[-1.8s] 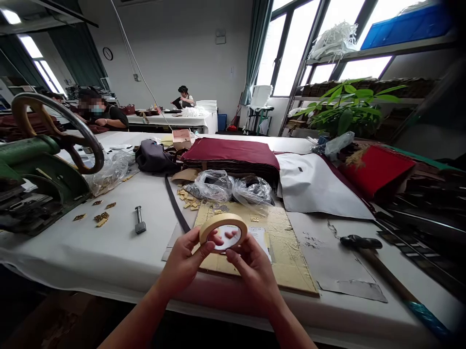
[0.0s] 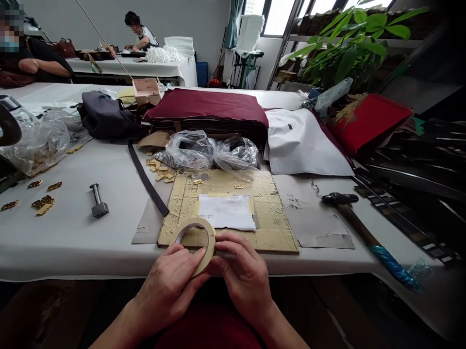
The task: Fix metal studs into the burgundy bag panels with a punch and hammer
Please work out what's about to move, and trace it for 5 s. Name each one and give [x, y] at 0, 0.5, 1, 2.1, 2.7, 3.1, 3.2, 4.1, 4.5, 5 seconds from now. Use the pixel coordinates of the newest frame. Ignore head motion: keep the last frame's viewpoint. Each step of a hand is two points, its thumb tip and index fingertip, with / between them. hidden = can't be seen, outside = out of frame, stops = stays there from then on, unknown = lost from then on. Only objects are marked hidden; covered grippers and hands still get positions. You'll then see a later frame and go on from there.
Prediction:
masking tape roll: [194, 246] [199, 243] [197, 240] [201, 244] [193, 242] [197, 242] [197, 242] [155, 213] [150, 220] [150, 219]
left hand: [203, 271]/[212, 253] [207, 267]/[213, 250] [208, 266]/[214, 254] [211, 274]/[218, 255] [191, 250]/[203, 230] [195, 250]/[206, 233] [195, 251]/[205, 234] [166, 227]/[176, 220] [186, 225]/[174, 230] [186, 224]/[176, 229]
right hand: [218, 255]/[215, 250] [221, 252]/[218, 253] [221, 256]/[217, 256] [223, 255]/[222, 254] [220, 254]/[220, 244] [215, 250]/[215, 250] [216, 254]/[213, 259] [257, 228]/[262, 238] [255, 227]/[260, 236] [213, 249]/[210, 224]

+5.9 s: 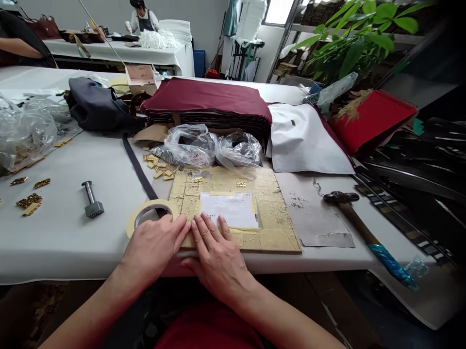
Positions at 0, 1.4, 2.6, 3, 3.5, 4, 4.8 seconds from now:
masking tape roll: [151, 219] [89, 147] stops
gold studded logo plate: hidden hidden [229, 208] [222, 208] [226, 218] stops
left hand: [188, 225]/[179, 230] [150, 162]/[152, 156] [223, 210]/[230, 203] [229, 213]/[228, 208] [223, 219]/[233, 215] [181, 179]/[185, 172] [185, 163]/[185, 162]
right hand: [182, 262]/[191, 223] [254, 225]/[251, 215] [254, 223]/[249, 217] [255, 223]/[249, 219] [251, 211]/[245, 208] [236, 179]/[232, 174] [236, 180]/[232, 176]

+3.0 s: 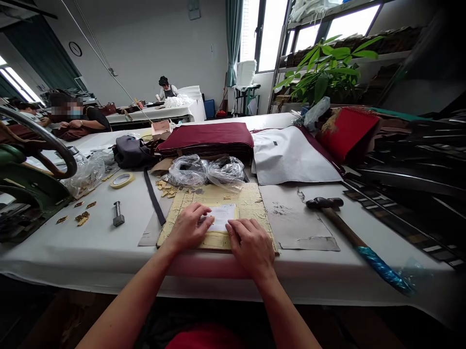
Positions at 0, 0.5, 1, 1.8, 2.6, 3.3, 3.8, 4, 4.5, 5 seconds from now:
gold studded logo plate: [206, 216] [210, 225] stops
gold studded logo plate: hidden hidden hidden [176, 184] [192, 193] [207, 202] stops
left hand: [211, 220]/[212, 216] [208, 226]/[215, 222] [177, 197]/[181, 192] [179, 183]/[181, 184] [199, 193]/[203, 192] [205, 201]/[212, 200] [207, 226]/[210, 221] [207, 224]/[209, 224] [191, 214]/[193, 214] [168, 205]/[171, 209]
right hand: [230, 227]/[228, 225] [230, 218]/[227, 217] [223, 195]/[221, 191] [221, 195]/[220, 193] [221, 201]/[221, 202] [229, 201]/[222, 200] [220, 209]/[217, 207] [220, 206]/[215, 207] [214, 176]/[212, 176] [208, 144]/[211, 143]

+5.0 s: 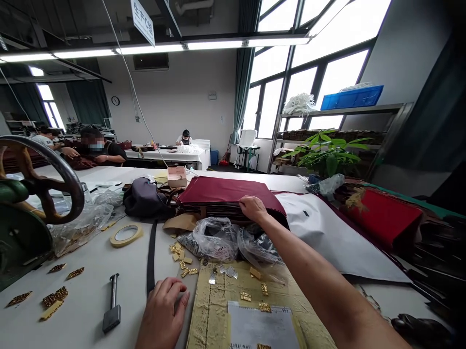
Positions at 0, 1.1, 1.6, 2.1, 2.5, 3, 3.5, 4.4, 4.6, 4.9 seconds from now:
steel punch with square head: [113, 304] hidden [167, 276] [292, 281] [290, 279] stops
burgundy panel with grey backing: [229, 191] outside outside hidden outside outside outside outside stops
left hand: [188, 292]/[189, 296] [92, 292]/[84, 269] [177, 269]/[175, 258] [325, 291]/[305, 277] outside outside [241, 338]/[251, 323] outside/[254, 325] outside/[254, 329] outside/[251, 324]

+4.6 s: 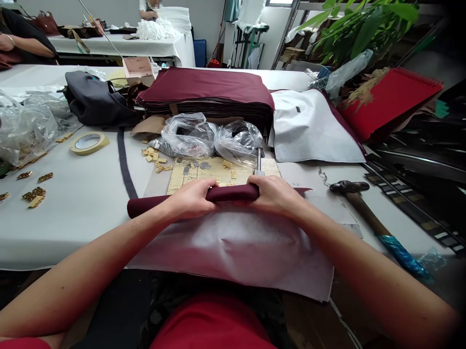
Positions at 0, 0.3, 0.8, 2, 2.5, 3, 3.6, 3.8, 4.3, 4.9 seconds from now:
steel punch with square head: [259, 164] [259, 164] [259, 164] [226, 195] [272, 178] [319, 188] [305, 193] [310, 181] [311, 183] [313, 187]
burgundy panel with grey backing: [229, 238] [229, 237] [230, 232] [225, 230] [231, 230] [86, 184] [63, 190] stops
burgundy panel with grey backing: [208, 87] [208, 87] [208, 87] [208, 87] [208, 87] [208, 87] [208, 87] [208, 87] [205, 79] [189, 0]
gold studded logo plate: [216, 180] [216, 180] [216, 180] [216, 180] [216, 180] [216, 180] [215, 185] [225, 206] stops
left hand: [218, 207]/[221, 198] [219, 207]/[219, 195] [223, 226]/[231, 211] [223, 222]/[221, 212] [174, 199]/[189, 185] [29, 102]/[38, 107] [217, 184]/[215, 187] [221, 204]/[219, 208] [224, 213]/[225, 207] [221, 205]/[223, 197]
right hand: [236, 202]/[252, 194] [231, 201]/[251, 194] [239, 194]/[248, 188] [225, 205]/[223, 208] [259, 193]/[253, 190] [312, 198]/[310, 197] [310, 200]/[308, 196] [301, 189]/[299, 184] [219, 96]/[219, 94] outside

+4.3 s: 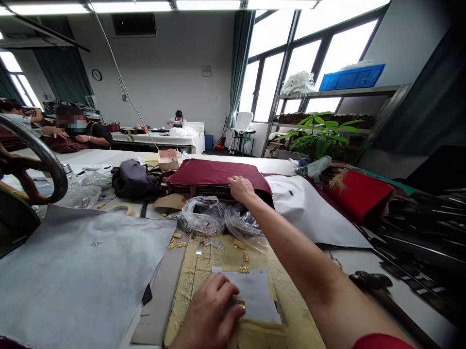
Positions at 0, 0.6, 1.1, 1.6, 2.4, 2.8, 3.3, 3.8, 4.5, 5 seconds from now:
burgundy panel with grey backing: [218, 174] [216, 150] outside outside outside outside outside outside [246, 348] outside
left hand: [239, 310]/[240, 301] [235, 297]/[236, 285] [227, 276]/[216, 207] [205, 310]/[204, 321] [230, 302]/[226, 282] [231, 302]/[224, 284] [231, 303]/[223, 285] [239, 340]/[245, 313] [242, 336]/[250, 308] [243, 344]/[243, 312]
right hand: [228, 185]/[228, 182] [240, 134]/[241, 136] [261, 216]/[258, 213] [285, 318]/[285, 307] [251, 289]/[261, 284] [249, 289]/[261, 284] [243, 294]/[261, 285] [246, 289]/[257, 284] [310, 286]/[324, 278] [328, 279]/[313, 278]

